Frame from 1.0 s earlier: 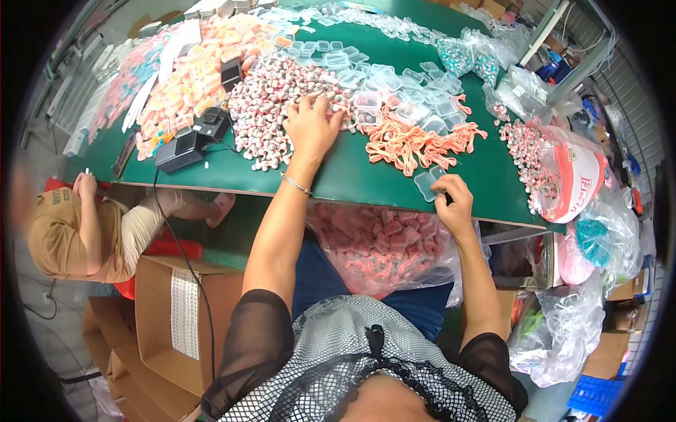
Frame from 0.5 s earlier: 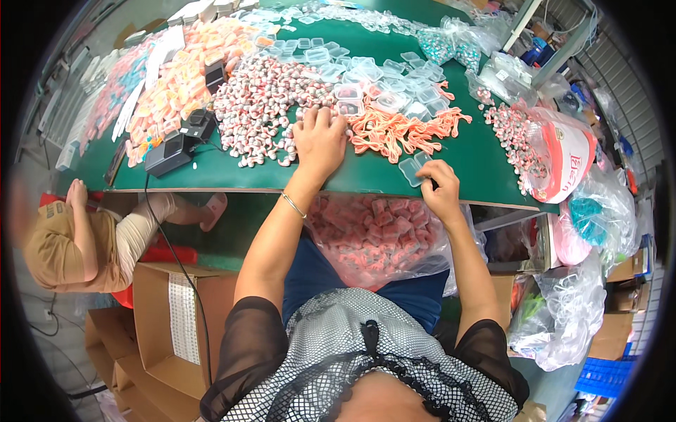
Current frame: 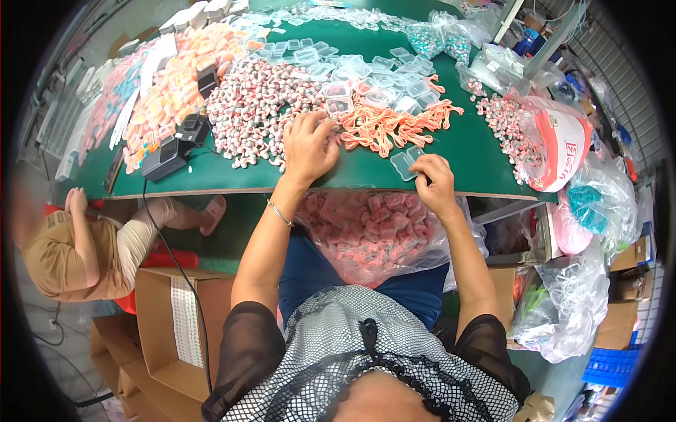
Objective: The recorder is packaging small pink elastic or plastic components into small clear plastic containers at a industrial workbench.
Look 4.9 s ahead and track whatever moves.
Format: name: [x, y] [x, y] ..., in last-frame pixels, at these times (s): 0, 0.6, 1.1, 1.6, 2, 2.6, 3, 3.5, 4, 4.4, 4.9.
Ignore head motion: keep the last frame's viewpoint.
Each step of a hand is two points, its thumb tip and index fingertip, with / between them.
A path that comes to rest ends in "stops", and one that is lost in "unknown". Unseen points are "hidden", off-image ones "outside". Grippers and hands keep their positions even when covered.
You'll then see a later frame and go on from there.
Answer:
bundled orange-pink elastic cord: hidden hidden hidden hidden hidden [413, 139] [399, 176] [397, 181] [419, 154] [427, 157] [425, 157]
left hand: [329, 139]/[335, 121] [343, 141]/[347, 136] [382, 177]/[387, 165] [395, 186]/[400, 172] [393, 190]/[394, 177] [392, 188]/[389, 181] [394, 189]/[394, 166] [394, 189]/[393, 171] [391, 188]/[392, 154] [312, 152]/[312, 145] [330, 159]/[329, 153]
right hand: [422, 174]/[415, 170] [418, 174]/[413, 171] [417, 180]/[421, 166] [424, 194]/[426, 186] [395, 165]/[395, 159] [405, 140]/[405, 133] [408, 179]/[407, 172] [408, 182]/[408, 177] [430, 157]/[431, 154] [446, 161]/[445, 157] [507, 153]/[508, 148]

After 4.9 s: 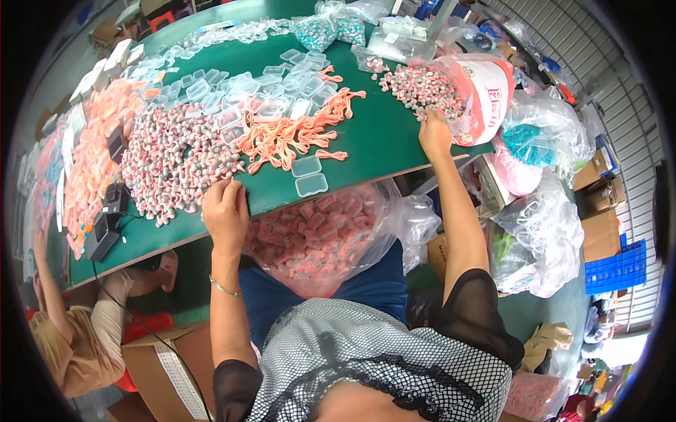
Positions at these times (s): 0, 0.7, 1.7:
left hand: [241, 189]/[237, 184] [249, 193]/[250, 183] [310, 194]/[302, 173]
right hand: [424, 119]/[424, 114] [418, 117]/[416, 112] [342, 159]/[341, 150]

